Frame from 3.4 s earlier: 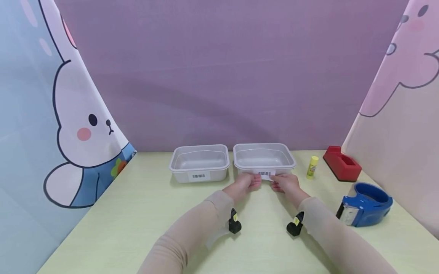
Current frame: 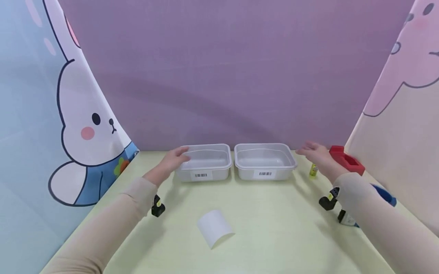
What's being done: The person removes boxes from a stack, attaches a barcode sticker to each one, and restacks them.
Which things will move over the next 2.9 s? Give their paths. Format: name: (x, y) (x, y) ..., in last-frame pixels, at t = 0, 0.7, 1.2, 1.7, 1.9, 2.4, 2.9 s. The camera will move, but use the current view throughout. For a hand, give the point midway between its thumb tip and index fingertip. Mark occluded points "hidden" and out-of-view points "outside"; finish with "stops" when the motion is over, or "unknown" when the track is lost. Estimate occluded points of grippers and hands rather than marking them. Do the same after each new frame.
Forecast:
white plastic box: (265, 161) (264, 161) (267, 158) (266, 148) (264, 145) (249, 137) hidden
barcode sticker: (265, 174) (265, 174) (265, 170) (263, 160) (262, 156) (247, 148) hidden
left hand: (187, 152) (174, 162) stops
right hand: (300, 146) (294, 162) (297, 161) (296, 150) (295, 146) (280, 139) unknown

